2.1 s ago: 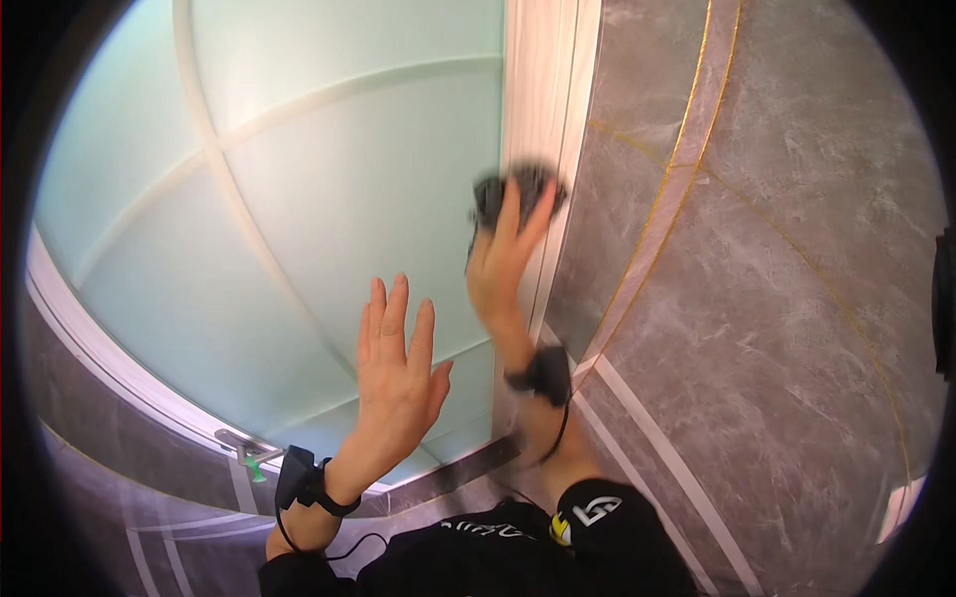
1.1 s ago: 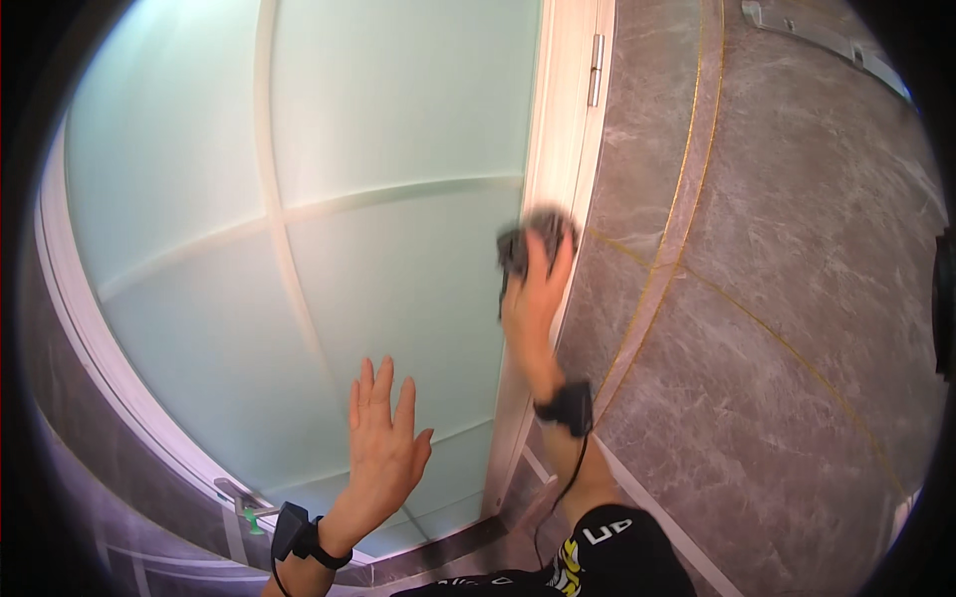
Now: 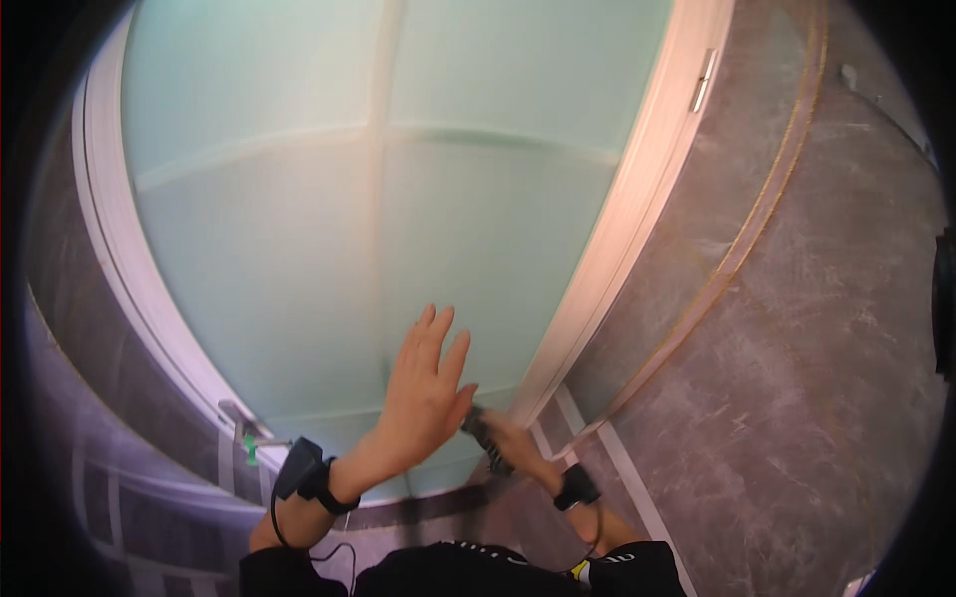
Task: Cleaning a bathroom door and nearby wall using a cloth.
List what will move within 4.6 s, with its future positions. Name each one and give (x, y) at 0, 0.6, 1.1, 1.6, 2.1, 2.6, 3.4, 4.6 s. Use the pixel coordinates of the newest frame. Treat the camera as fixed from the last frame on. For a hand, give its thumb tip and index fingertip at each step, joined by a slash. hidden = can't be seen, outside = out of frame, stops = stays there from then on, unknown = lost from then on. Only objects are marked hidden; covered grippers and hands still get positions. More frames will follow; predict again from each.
black and white striped cloth: (482, 436) (500, 409) (389, 413) (456, 444) (461, 451) (452, 468) (499, 488) (494, 463)
left hand: (464, 387)/(465, 336) (454, 402)/(450, 382) (275, 384)/(282, 379) (324, 424)/(321, 424) (404, 436)/(413, 438) (417, 437)/(422, 447) (456, 477)/(459, 461) (417, 461)/(421, 456)
right hand: (487, 428)/(478, 416) (496, 392)/(478, 381) (473, 402)/(464, 413) (514, 394)/(491, 396) (505, 411)/(480, 408) (484, 434)/(476, 423) (486, 426)/(471, 450) (505, 393)/(483, 404)

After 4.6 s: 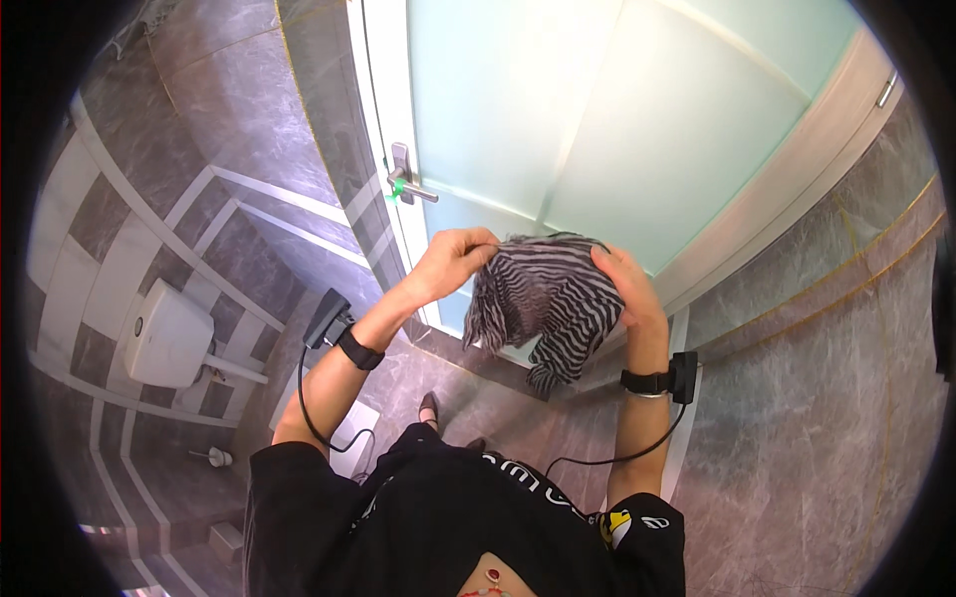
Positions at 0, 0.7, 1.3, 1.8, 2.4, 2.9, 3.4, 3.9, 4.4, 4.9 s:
black and white striped cloth: (547, 298) (488, 300) (517, 320) (493, 316) (498, 330) (520, 325) (500, 293) (500, 271) (572, 319) (600, 244)
left hand: (491, 250)/(498, 252) (502, 226)/(511, 235) (451, 270)/(440, 258) (475, 264)/(471, 261) (485, 276)/(493, 278) (476, 290)/(494, 297) (475, 254)/(500, 259) (462, 236)/(502, 240) (481, 309)/(484, 293) (537, 242)/(543, 224)
right hand: (594, 244)/(572, 245) (494, 314)/(497, 307) (605, 268)/(588, 268) (557, 313)/(544, 310) (533, 332)/(540, 308) (569, 288)/(557, 288) (544, 305)/(548, 306) (542, 292)/(538, 283) (639, 248)/(617, 230) (690, 248)/(675, 225)

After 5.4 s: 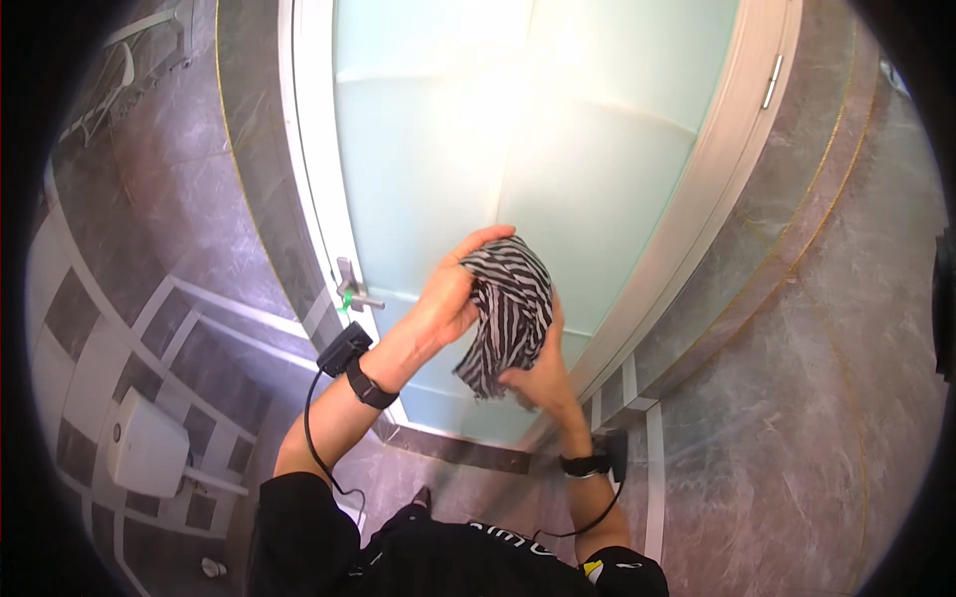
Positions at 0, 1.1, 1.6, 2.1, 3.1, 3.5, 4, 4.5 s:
black and white striped cloth: (508, 307) (488, 299) outside (399, 235) (721, 68) (606, 308) (534, 381) (425, 336)
left hand: (494, 260)/(510, 231) (445, 301)/(452, 291) outside (377, 273)/(370, 241) (674, 56)/(690, 34) (568, 316)/(598, 302) (530, 399)/(553, 393) (414, 357)/(442, 352)
right hand: (510, 349)/(550, 292) (483, 307)/(468, 295) (486, 4)/outside (416, 254)/(386, 240) (696, 80)/(699, 47) (594, 335)/(601, 316) (508, 397)/(529, 390) (392, 348)/(420, 340)

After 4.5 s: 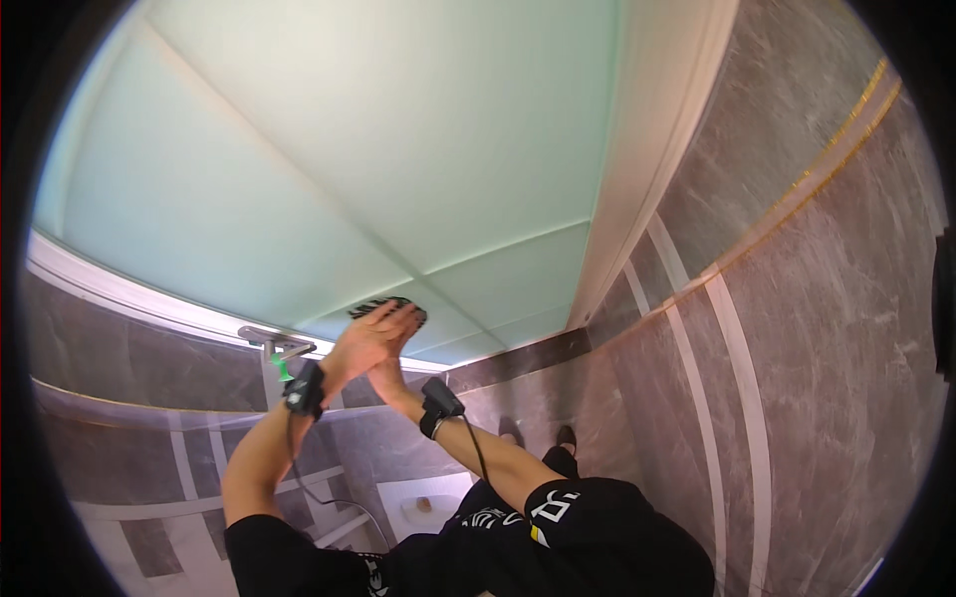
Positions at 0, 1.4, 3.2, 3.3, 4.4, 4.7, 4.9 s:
black and white striped cloth: (388, 310) (700, 208) hidden hidden hidden hidden hidden
left hand: (390, 346)/(415, 320) (668, 236)/(675, 199) unknown
right hand: (367, 344)/(387, 315) (685, 232)/(681, 194) unknown

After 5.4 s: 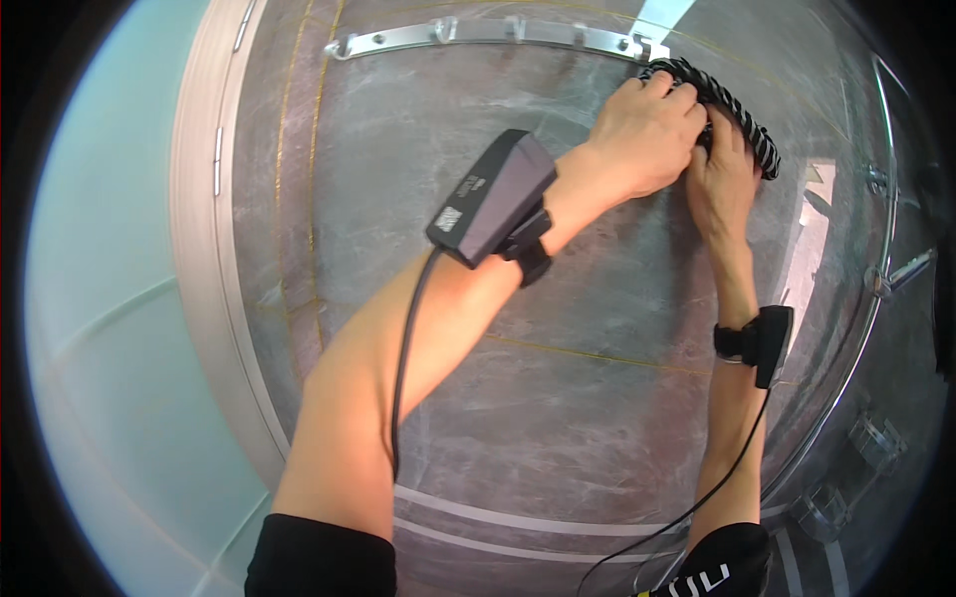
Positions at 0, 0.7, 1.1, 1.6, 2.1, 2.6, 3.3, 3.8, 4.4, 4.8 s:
black and white striped cloth: (717, 101) (365, 187) (408, 493) (514, 219) (513, 525) (669, 287) (620, 540) (730, 456) (779, 62) (794, 140)
left hand: (675, 140)/(683, 113) (346, 257)/(338, 218) (416, 518)/(403, 503) (478, 289)/(488, 244) (484, 540)/(498, 529) (641, 347)/(655, 308) (597, 548)/(622, 539) (696, 475)/(717, 461) (748, 49)/(753, 32) (768, 172)/(777, 135)
right hand: (690, 141)/(699, 104) (368, 238)/(353, 214) (425, 509)/(413, 497) (530, 280)/(506, 246) (523, 540)/(520, 528) (693, 334)/(677, 303) (589, 546)/(610, 538) (688, 468)/(719, 458) (763, 68)/(771, 40) (779, 185)/(789, 146)

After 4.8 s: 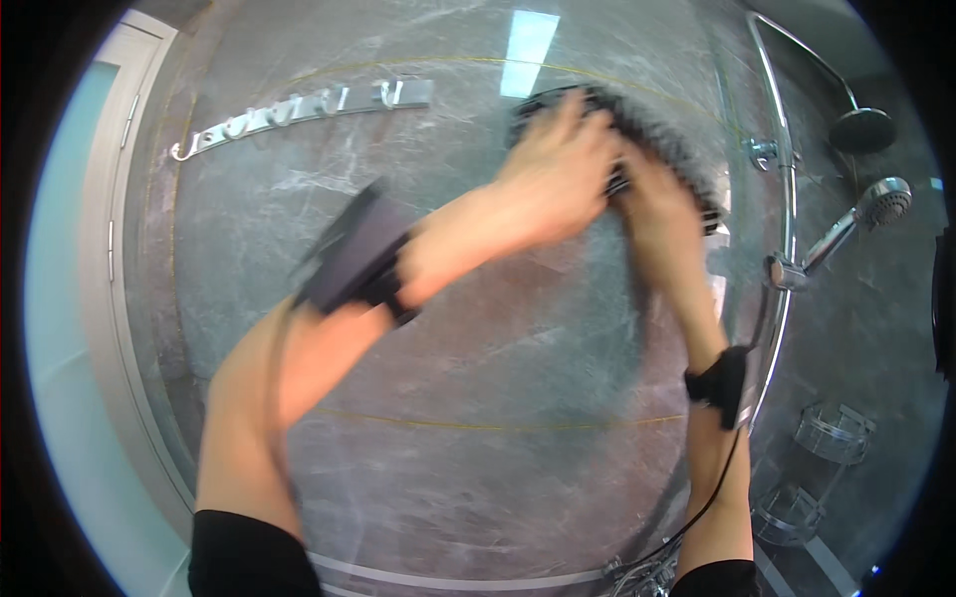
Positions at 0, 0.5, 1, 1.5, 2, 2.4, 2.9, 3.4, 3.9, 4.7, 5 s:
black and white striped cloth: (624, 134) (568, 1) (291, 29) (298, 71) (485, 58) (278, 82) (267, 91) (455, 59) (439, 80) (484, 92) (487, 110)
left hand: (593, 180)/(601, 135) (531, 17)/(552, 7) (264, 53)/(280, 27) (263, 91)/(277, 77) (437, 46)/(456, 45) (247, 88)/(255, 81) (231, 85)/(246, 76) (410, 35)/(431, 33) (417, 43)/(437, 43) (429, 59)/(453, 60) (420, 72)/(449, 70)
right hand: (616, 191)/(621, 142) (564, 19)/outside (293, 56)/(278, 34) (332, 66)/(304, 65) (510, 61)/(475, 36) (301, 68)/(303, 62) (267, 70)/(264, 63) (489, 35)/(466, 22) (450, 59)/(457, 44) (490, 56)/(490, 62) (477, 77)/(479, 78)

